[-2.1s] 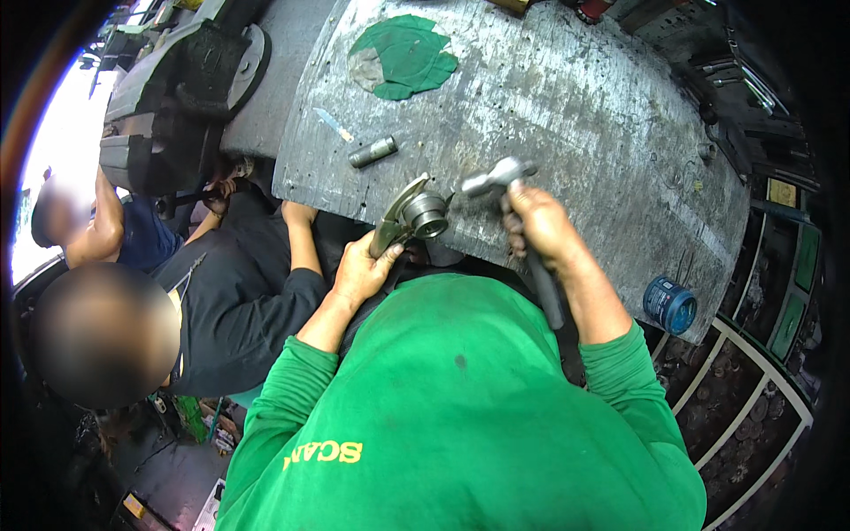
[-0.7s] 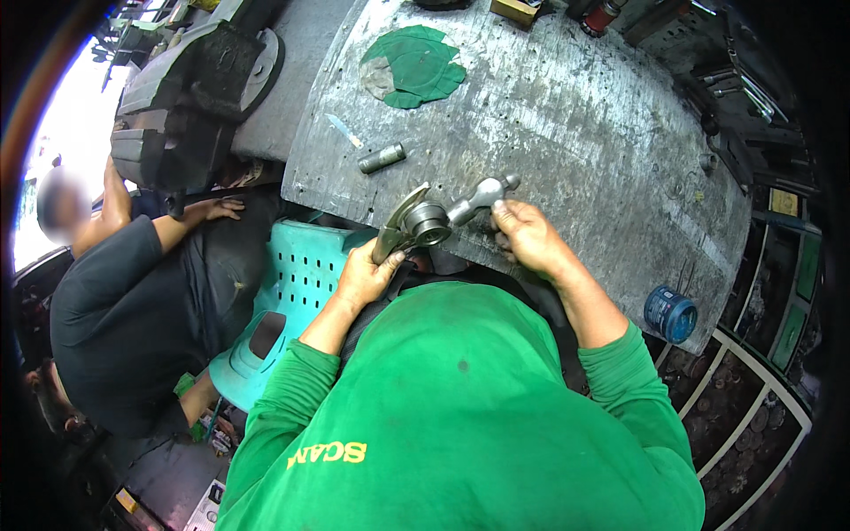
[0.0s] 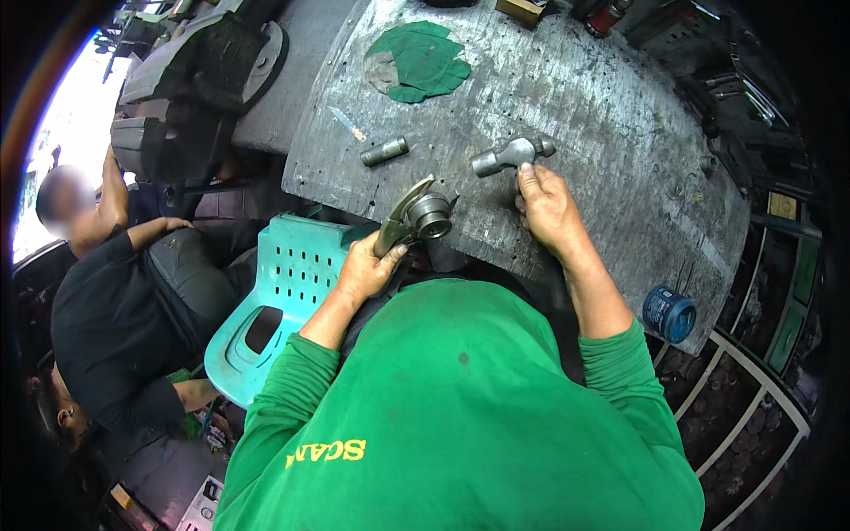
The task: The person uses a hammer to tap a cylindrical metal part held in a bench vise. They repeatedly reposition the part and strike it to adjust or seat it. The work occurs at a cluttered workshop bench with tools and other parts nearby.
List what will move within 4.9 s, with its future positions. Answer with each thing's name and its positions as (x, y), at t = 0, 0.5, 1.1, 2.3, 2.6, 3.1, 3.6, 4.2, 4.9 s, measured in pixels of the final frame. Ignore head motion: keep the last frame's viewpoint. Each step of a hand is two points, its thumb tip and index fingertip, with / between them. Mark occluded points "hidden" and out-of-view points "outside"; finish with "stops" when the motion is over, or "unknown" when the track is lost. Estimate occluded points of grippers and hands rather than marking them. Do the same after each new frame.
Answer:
ball-peen hammer: (538, 199) (522, 212) (522, 212) (542, 197) (544, 198) (533, 203) (523, 214) (537, 201) (524, 213)
cylindrical metal part: (429, 218) (428, 219) (432, 219) (446, 215) stops
left hand: (404, 249)/(398, 238) (404, 250)/(398, 239) (404, 249)/(396, 238) (401, 249)/(383, 248) (401, 250)/(381, 248) stops
right hand: (508, 172)/(503, 195) (493, 181)/(502, 195) (498, 178)/(506, 192) (519, 164)/(525, 182) (512, 168)/(515, 185) (510, 163)/(511, 188) (498, 180)/(507, 195) stops

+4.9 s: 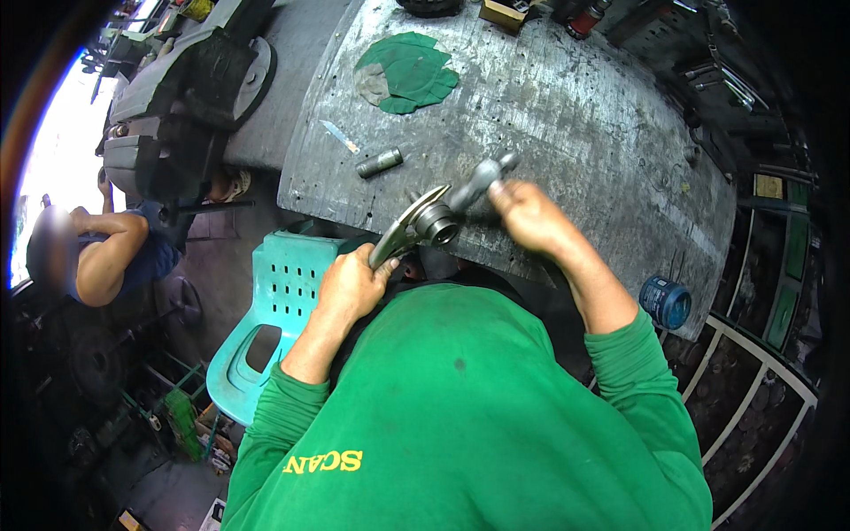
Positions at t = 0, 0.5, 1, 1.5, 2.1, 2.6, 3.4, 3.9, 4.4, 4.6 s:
ball-peen hammer: (518, 215) (531, 202) (521, 213) (507, 227) (503, 229) (538, 205) (526, 181) (523, 144) (515, 100) hidden
locking pliers: (393, 239) (389, 242) (387, 244) (383, 247) (382, 249) (387, 239) (344, 346) (354, 447) (382, 452) (441, 447)
cylindrical metal part: (437, 226) (433, 227) (428, 230) (420, 234) (418, 236) (421, 225) (324, 309) (338, 427) (366, 441) (422, 438)
left hand: (394, 262)/(375, 262) (391, 265)/(374, 264) (392, 265)/(376, 260) (389, 267)/(376, 255) (391, 267)/(382, 257) (403, 261)/(396, 249) (385, 351)/(375, 353) (383, 449)/(378, 446) (401, 455)/(401, 452) (446, 446)/(451, 446)
right hand: (495, 181)/(498, 196) (500, 173)/(498, 192) (487, 184)/(487, 203) (482, 193)/(482, 213) (479, 195)/(476, 218) (517, 184)/(517, 186) (516, 186)/(520, 163) (516, 151)/(522, 127) (500, 106)/(508, 89) (483, 123)/(491, 102)

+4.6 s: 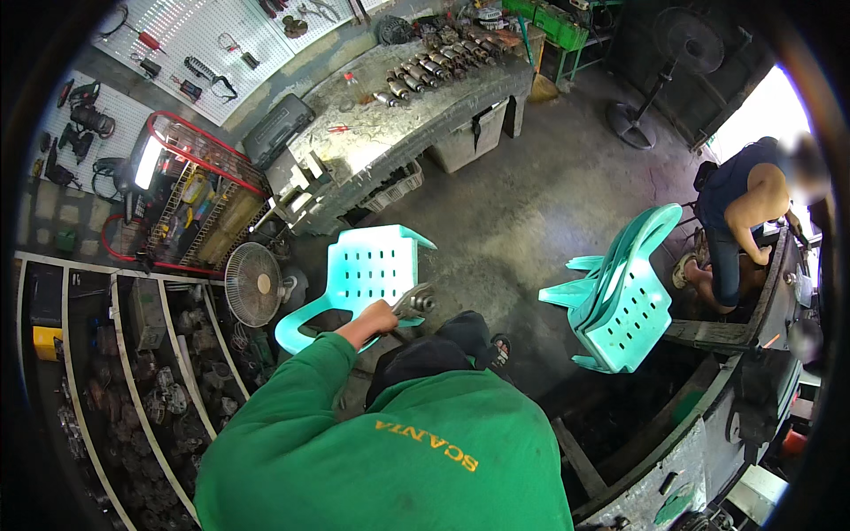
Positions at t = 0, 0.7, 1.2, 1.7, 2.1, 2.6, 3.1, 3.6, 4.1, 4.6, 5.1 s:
ball-peen hammer: hidden hidden hidden (540, 257) (498, 226) (506, 231) (500, 236) (480, 193) (372, 141) stops
locking pliers: (396, 313) (383, 278) (349, 260) (309, 174) (297, 184) (299, 199) (295, 194) stops
cylindrical metal part: (421, 301) (396, 263) (360, 235) (317, 151) (301, 160) (305, 177) stops
turquoise plastic chair: (365, 276) (365, 276) (365, 276) (365, 276) (365, 276) (365, 276) (365, 276) (365, 276) (365, 276) (339, 319) (373, 343)
left hand: (397, 324)/(388, 323) (391, 288)/(383, 290) (360, 281)/(353, 284) (317, 192)/(312, 192) (308, 195)/(304, 196) (309, 214)/(305, 213) (296, 209)/(286, 202) (298, 205)/(283, 190) (309, 275)/(301, 273) (328, 309)/(332, 317) (360, 341)/(369, 350)
right hand: (628, 519)/(631, 526) (577, 413)/(579, 410) (566, 303)/(568, 304) (530, 258)/(537, 263) (490, 228)/(494, 234) (502, 232)/(503, 235) (495, 240)/(496, 240) (476, 195)/(477, 197) (367, 143)/(364, 138) (407, 264)/(410, 262) (409, 268)/(414, 272)

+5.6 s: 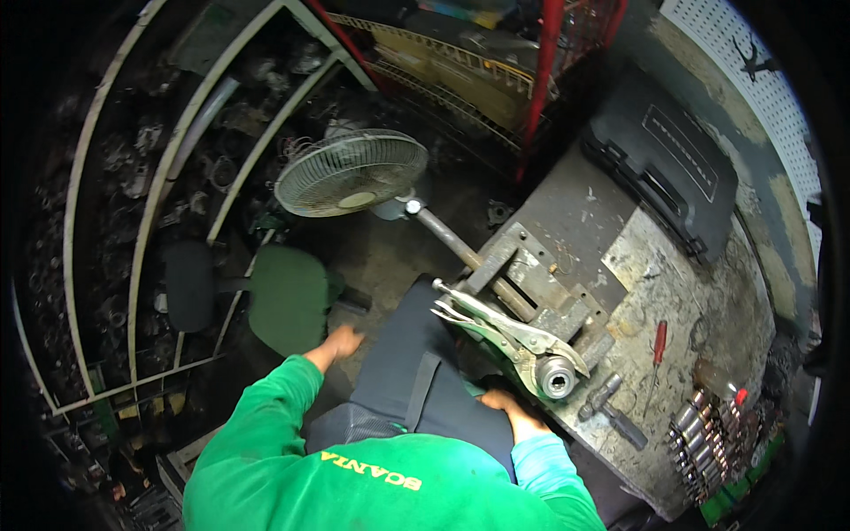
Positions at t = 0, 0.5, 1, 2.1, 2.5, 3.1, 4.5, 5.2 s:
ball-peen hammer: (614, 414) (614, 414) (614, 414) (614, 414) (614, 414) (614, 414) (583, 410) (598, 419)
locking pliers: (505, 337) (505, 337) (505, 337) (505, 337) (505, 337) (497, 331) (505, 291) (513, 298)
cylindrical metal part: (556, 377) (556, 377) (556, 377) (556, 377) (556, 377) (538, 367) (547, 329) (560, 333)
turquoise plastic chair: (471, 389) (466, 371) (485, 430) (478, 382) (470, 378) (467, 378) (471, 389) (471, 389)
left hand: (362, 341)/(355, 337) (380, 269)/(373, 257) (400, 248)/(400, 238) (433, 305)/(427, 303) (414, 305)/(413, 303) (490, 369)/(510, 348) (491, 324)/(544, 292) (385, 206)/(385, 181)
right hand: (470, 399)/(478, 384) (471, 381)/(479, 364) (491, 372)/(510, 369) (515, 372)/(543, 366) (505, 376)/(528, 373) (497, 377)/(514, 366) (578, 405)/(584, 409) (517, 353)/(576, 329)

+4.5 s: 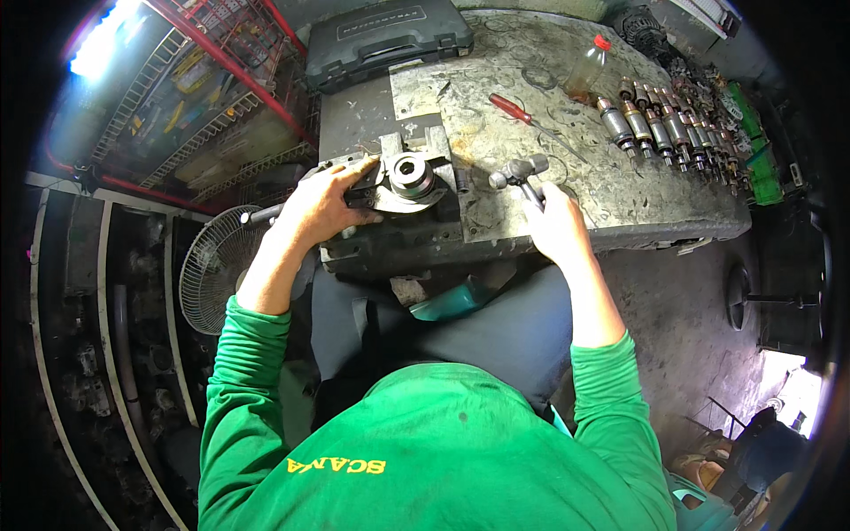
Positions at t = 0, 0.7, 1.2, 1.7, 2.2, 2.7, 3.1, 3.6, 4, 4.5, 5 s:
ball-peen hammer: (534, 199) (557, 192) stops
locking pliers: (359, 191) (372, 189) (382, 184) (377, 184) (375, 180) (377, 180) (380, 179) stops
cylindrical metal part: (409, 174) (428, 168) (445, 161) (438, 163) (434, 164) (438, 161) (444, 160) (447, 160) stops
steel vise crank handle: (247, 219) (247, 219) (271, 214) (203, 215) (251, 169) (259, 208) (261, 214) (270, 266) (271, 171) (276, 263) (236, 175)
left hand: (372, 219)/(374, 155) (246, 235)/(241, 229) (279, 204)/(294, 214) (168, 189)/(209, 177) (205, 169)/(253, 166) (219, 194)/(269, 186) (234, 207)/(274, 227) (216, 196)/(254, 218) (214, 182)/(256, 182) (226, 211)/(264, 227) (201, 168)/(240, 168)
right hand: (526, 203)/(539, 203) (415, 215)/(424, 148) (425, 214)/(430, 148) (421, 212)/(426, 147) (421, 209)/(429, 142) (420, 211)/(427, 147) (425, 212)/(430, 147) (427, 211)/(436, 143) stops

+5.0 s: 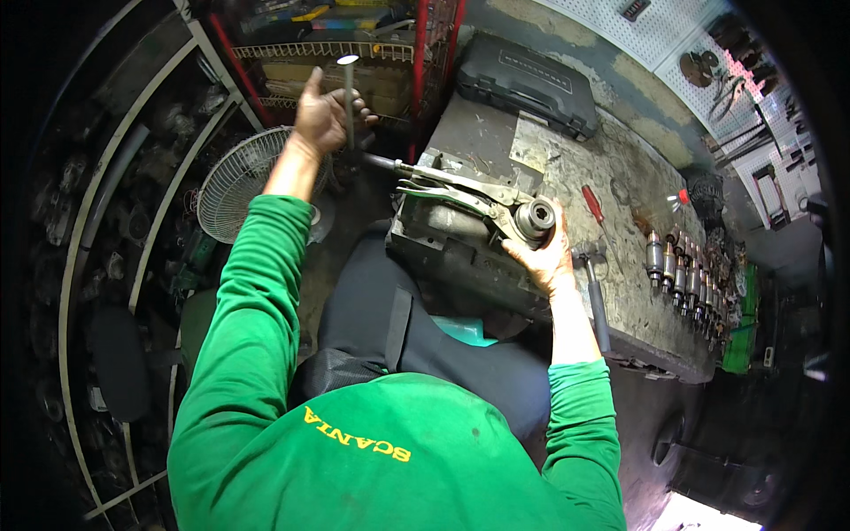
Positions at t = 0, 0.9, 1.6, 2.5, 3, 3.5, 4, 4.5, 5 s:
ball-peen hammer: (594, 287) (590, 280) (564, 294) (558, 276) (561, 275) (562, 276) (559, 276) (550, 277) (543, 277)
locking pliers: (474, 196) (472, 203) (469, 191) (454, 187) (458, 184) (455, 185) (453, 188) stops
steel vise crank handle: (349, 106) (370, 154) stops
left hand: (321, 76)/(359, 103) (510, 245)/(514, 184) (534, 233)/(535, 186) (525, 233)/(525, 192) (528, 233)/(526, 197) (530, 232)/(522, 193) stops
right hand: (502, 247)/(537, 203) (583, 292)/(603, 286) (562, 267)/(558, 273) (565, 245)/(559, 261) (563, 243)/(558, 260) (563, 246)/(555, 260) (568, 248)/(558, 260) (558, 250)/(549, 260) (555, 250)/(547, 260)

